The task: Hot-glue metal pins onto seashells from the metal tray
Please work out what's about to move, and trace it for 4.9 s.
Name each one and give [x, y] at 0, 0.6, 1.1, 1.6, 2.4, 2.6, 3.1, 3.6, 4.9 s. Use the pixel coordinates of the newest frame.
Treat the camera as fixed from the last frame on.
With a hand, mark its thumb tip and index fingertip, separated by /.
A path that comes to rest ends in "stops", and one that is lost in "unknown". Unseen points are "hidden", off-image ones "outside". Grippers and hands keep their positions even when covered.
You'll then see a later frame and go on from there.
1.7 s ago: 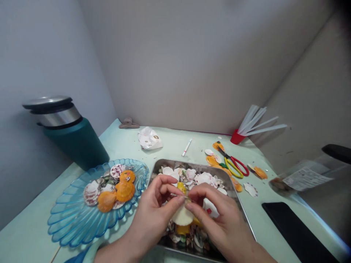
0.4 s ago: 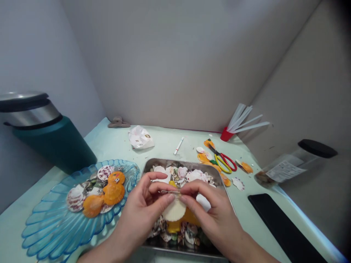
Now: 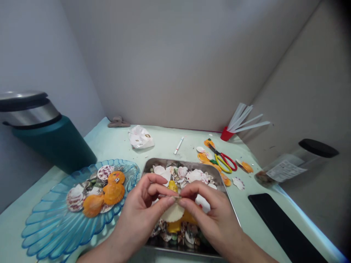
cream scallop shell with pink-speckled back: [173, 211] [174, 207] [171, 211] [167, 200] [171, 209] [171, 210] [174, 210] [163, 207] [159, 225]
small metal pin: [177, 197] [176, 194] [176, 197] [172, 187] [173, 192] [173, 192] [175, 193] [174, 204] [170, 230]
left hand: [175, 195]/[163, 185] [173, 191]/[165, 181] [173, 192]/[161, 186] [172, 188]/[162, 177] [175, 194]/[166, 180] [175, 195]/[165, 182] [175, 197]/[167, 184] [170, 188]/[165, 178] [174, 199]/[176, 190]
right hand: [182, 200]/[183, 204] [185, 194]/[186, 204] [183, 197]/[185, 212] [183, 196]/[185, 212] [184, 203]/[177, 198] [184, 202]/[178, 198] [184, 201]/[180, 197] [184, 202]/[173, 191] [178, 221]/[166, 220]

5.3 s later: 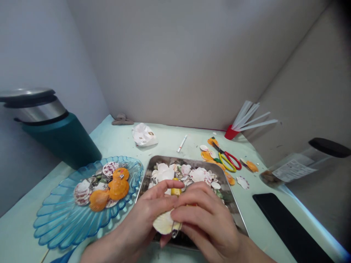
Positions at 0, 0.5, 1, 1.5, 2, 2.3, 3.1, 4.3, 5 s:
cream scallop shell with pink-speckled back: [164, 222] [173, 196] [177, 201] [172, 202] [176, 199] [176, 201] [176, 199] [175, 192] [176, 196]
small metal pin: [175, 228] [184, 193] [185, 193] [186, 192] [188, 192] [187, 192] [187, 193] hidden hidden
left hand: [181, 197]/[183, 188] [175, 182]/[173, 177] [182, 196]/[175, 179] [179, 199]/[170, 183] [177, 185]/[166, 175] [177, 186]/[167, 178] [180, 187]/[167, 178] [176, 185]/[165, 172] [175, 191]/[170, 168]
right hand: [184, 219]/[173, 220] [190, 196]/[189, 200] [185, 202]/[186, 200] [183, 202]/[185, 214] [185, 194]/[188, 206] [185, 194]/[189, 208] [182, 201]/[191, 211] [183, 196]/[188, 204] [186, 201]/[183, 198]

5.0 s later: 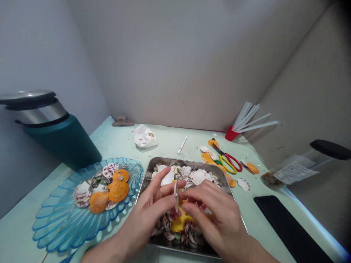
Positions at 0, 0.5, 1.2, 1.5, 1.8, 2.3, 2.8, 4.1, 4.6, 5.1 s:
cream scallop shell with pink-speckled back: [176, 199] [177, 210] [180, 209] [178, 206] [179, 209] [185, 209] [114, 178] [96, 208] [94, 213] [94, 213]
left hand: [175, 193]/[170, 170] [176, 194]/[181, 181] [177, 192]/[182, 180] [175, 188]/[183, 179] [176, 191]/[183, 181] [181, 197]/[184, 178] [115, 180]/[95, 159] [93, 217]/[104, 173] [101, 183]/[107, 158] [99, 181]/[107, 159]
right hand: [186, 203]/[183, 200] [190, 198]/[184, 194] [191, 196]/[186, 194] [192, 194]/[187, 195] [192, 194]/[191, 202] [195, 193]/[188, 196] [208, 200]/[199, 198] [198, 207]/[191, 205] [197, 211]/[190, 207] [199, 212]/[190, 210]

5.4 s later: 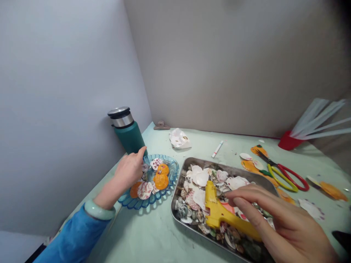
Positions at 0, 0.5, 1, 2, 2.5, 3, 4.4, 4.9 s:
yellow hot glue gun: [222, 214] [222, 214] [222, 214] [236, 204] [259, 196] [259, 198] [276, 189] [274, 189]
white shell with purple spots: [157, 164] [158, 162] [149, 165] hidden hidden hidden [150, 162] [150, 162]
left hand: [141, 166]/[147, 149] [155, 163]/[159, 146] [149, 160]/[151, 147] [157, 167]/[161, 156] [159, 167]/[161, 153] unknown
right hand: [238, 205]/[230, 201] [244, 208]/[234, 204] [246, 205]/[237, 203] [258, 216]/[245, 196] [266, 216]/[256, 191] [266, 216]/[256, 191] [288, 214]/[277, 200] [289, 214]/[274, 198]

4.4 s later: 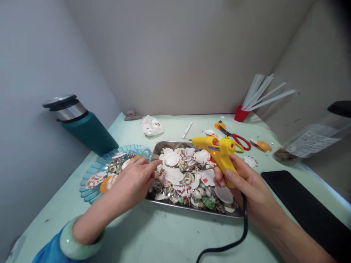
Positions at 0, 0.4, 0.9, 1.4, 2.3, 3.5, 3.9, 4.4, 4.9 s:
yellow hot glue gun: [220, 152] [219, 152] [219, 153] [220, 152] [220, 151] [210, 157] [212, 157] [210, 158] [211, 170]
small metal pin: hidden hidden hidden hidden hidden [189, 172] [190, 170] [190, 171] [175, 159]
left hand: [151, 175]/[161, 165] [158, 183]/[169, 167] unknown
right hand: [225, 168]/[220, 160] [225, 168]/[218, 159] [226, 167]/[219, 157] [226, 168]/[221, 155] [227, 167]/[220, 156] [193, 162]/[196, 161] [196, 163]/[197, 162] [194, 165]/[194, 162] [198, 176]/[200, 176]

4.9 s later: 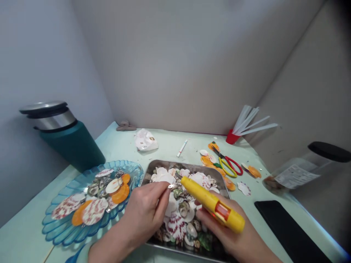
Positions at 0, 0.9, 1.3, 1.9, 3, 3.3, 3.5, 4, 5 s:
yellow hot glue gun: [212, 204] [193, 220] [191, 221] [190, 222] [191, 220] [191, 219] [189, 221] [190, 220] [191, 218]
left hand: [168, 193]/[173, 193] [164, 190]/[171, 184] [164, 189]/[172, 184] [164, 189]/[170, 187] [165, 187]/[169, 189] [164, 187]/[168, 189] [164, 188]/[169, 190] [165, 188]/[168, 190] [164, 187]/[168, 188]
right hand: [198, 212]/[200, 211] [196, 225]/[192, 211] [192, 229]/[190, 209] [192, 227]/[190, 209] [192, 226]/[191, 208] [193, 226]/[192, 207] [191, 229]/[191, 208] [191, 229]/[191, 208] [193, 223]/[192, 207]

